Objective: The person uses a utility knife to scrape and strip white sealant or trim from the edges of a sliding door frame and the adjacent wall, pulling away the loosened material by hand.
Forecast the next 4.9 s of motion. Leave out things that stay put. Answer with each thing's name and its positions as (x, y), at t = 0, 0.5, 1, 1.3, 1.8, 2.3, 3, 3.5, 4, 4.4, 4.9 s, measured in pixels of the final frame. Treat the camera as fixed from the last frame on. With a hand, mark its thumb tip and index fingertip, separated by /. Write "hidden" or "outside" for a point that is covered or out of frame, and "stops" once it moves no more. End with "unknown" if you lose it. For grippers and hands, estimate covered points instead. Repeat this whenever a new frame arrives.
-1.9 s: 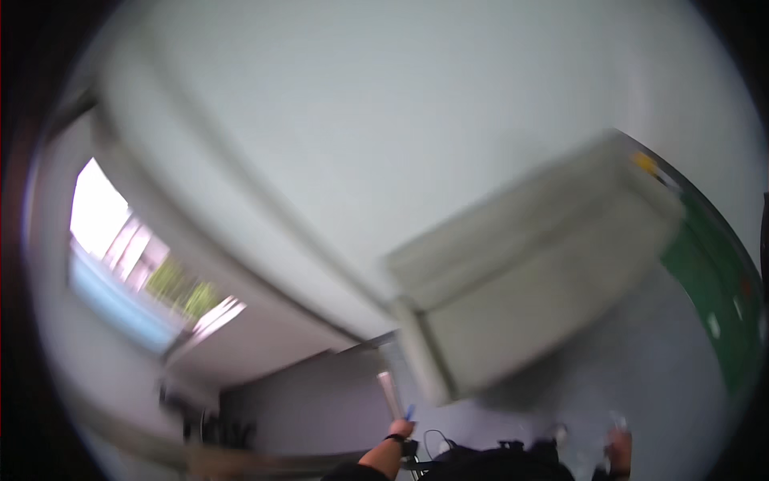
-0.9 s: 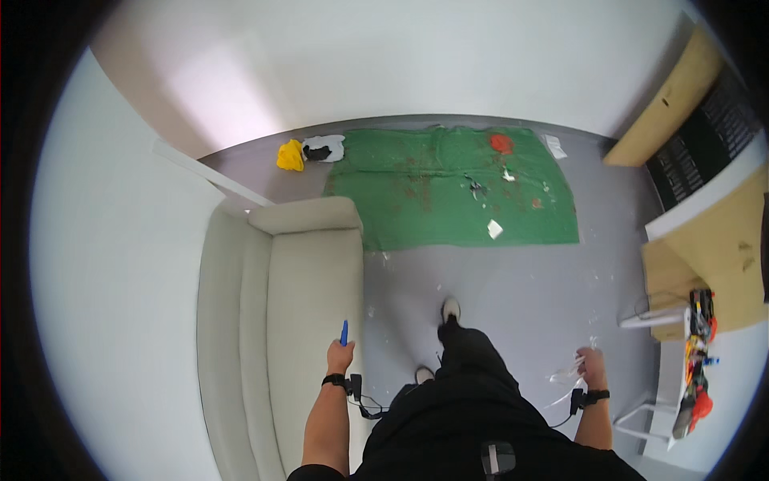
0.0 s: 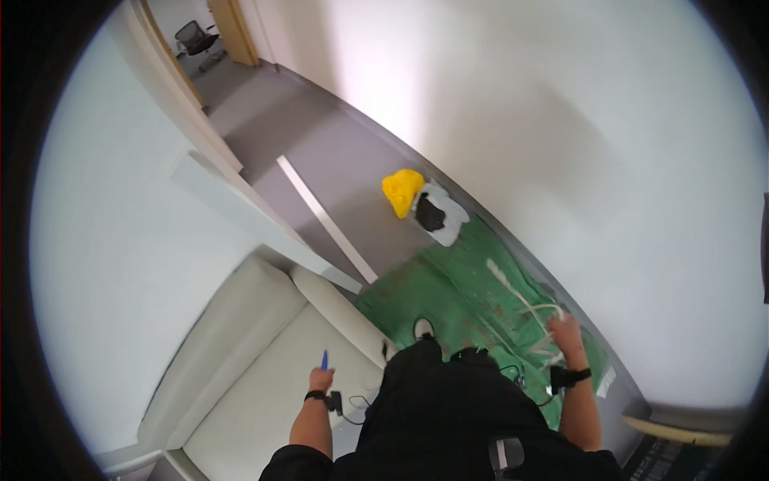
blue utility knife: (324, 360) (342, 295) (362, 277) (355, 253) (424, 175) (442, 180) hidden hidden hidden hidden hidden
bundle of white sealant strips: (543, 322) (504, 184) (299, 81) (264, 129) (202, 205) hidden hidden hidden hidden hidden hidden
left hand: (331, 368)/(328, 375) (353, 302)/(344, 313) (369, 276)/(373, 287) (365, 241)/(371, 247) (422, 165)/(429, 160) (437, 182)/(440, 174) (494, 270)/(496, 270) (535, 420)/(533, 412) outside outside outside
right hand: (552, 321)/(551, 327) (495, 168)/(498, 171) (299, 77)/(299, 80) (255, 125)/(259, 128) (207, 204)/(198, 205) (287, 180)/(287, 184) (364, 322)/(360, 317) (407, 455)/(402, 450) (383, 447)/(381, 438) outside outside

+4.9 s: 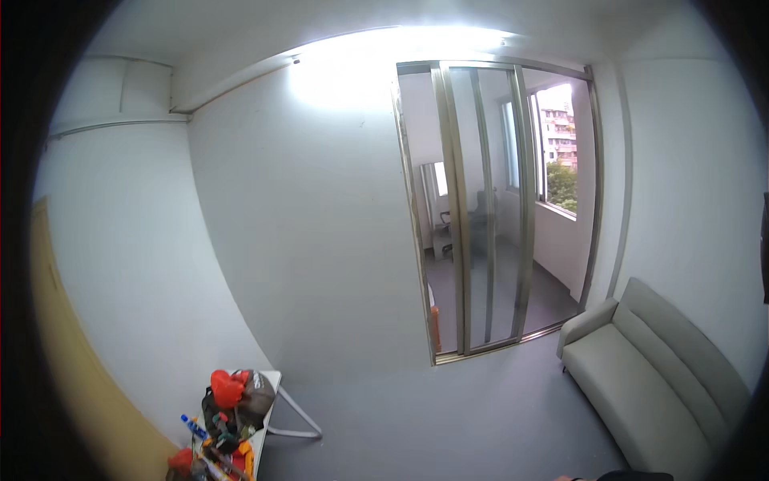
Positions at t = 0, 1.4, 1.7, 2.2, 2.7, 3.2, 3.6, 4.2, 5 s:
blue utility knife: hidden (372, 282) (373, 273) (383, 267) (386, 260) (418, 139) (406, 108) (402, 106) (406, 118)
left hand: outside (366, 286)/(370, 290) (374, 276)/(377, 277) (382, 268)/(382, 276) (390, 272)/(385, 265) (392, 286)/(387, 284) (382, 324)/(374, 325) (393, 318)/(386, 319) (398, 313)/(391, 314)
right hand: outside (469, 374)/(468, 380) (463, 379)/(464, 384) (445, 333)/(447, 338) (386, 259)/(387, 262) (422, 143)/(422, 146) (407, 107)/(413, 113) (402, 104)/(410, 111) (406, 119)/(415, 124)

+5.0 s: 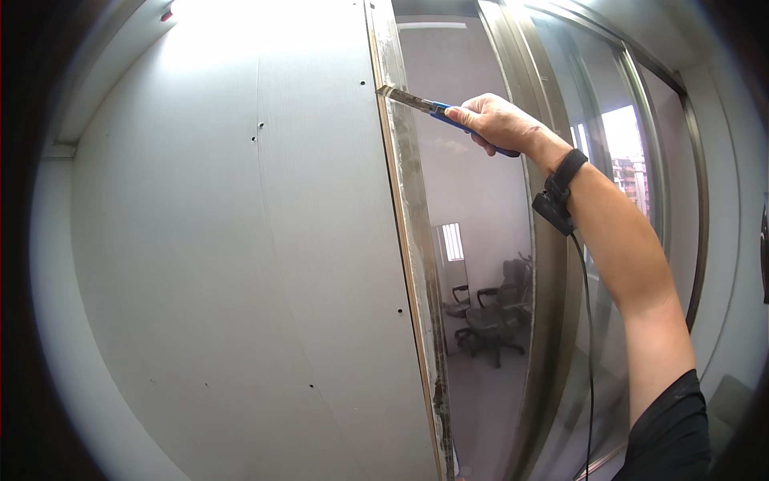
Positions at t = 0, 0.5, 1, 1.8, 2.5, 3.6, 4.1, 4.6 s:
blue utility knife: (442, 112) (446, 186) (442, 308) (451, 339) (453, 383) (453, 469) outside outside
long white sealant strip: hidden (413, 170) (454, 289) (467, 341) (472, 380) (458, 472) outside outside
right hand: (441, 115)/(468, 135) (455, 188)/(479, 209) (457, 315)/(472, 313) (465, 353)/(487, 350) (464, 391)/(482, 385) (461, 473)/(472, 468) outside outside

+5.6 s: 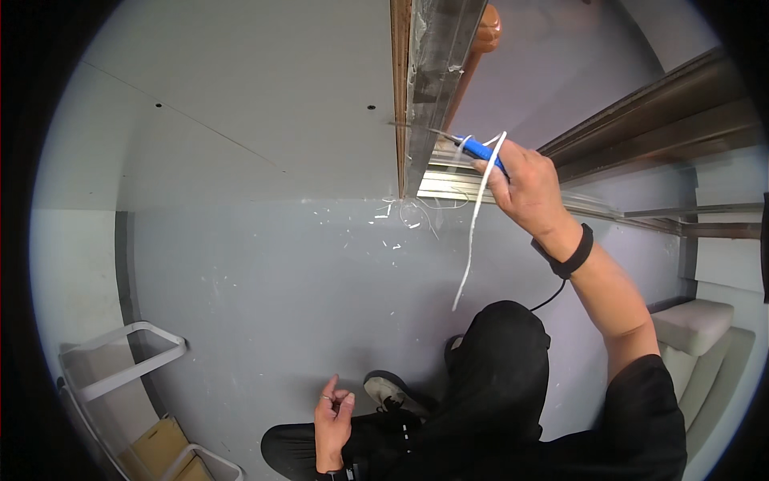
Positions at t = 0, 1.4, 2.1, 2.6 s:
blue utility knife: (469, 146) (448, 257) hidden hidden
long white sealant strip: (490, 162) (423, 233) hidden hidden
left hand: (350, 397)/(335, 379) (360, 395)/(345, 379) outside unknown
right hand: (481, 168)/(492, 160) (454, 259)/(463, 255) unknown

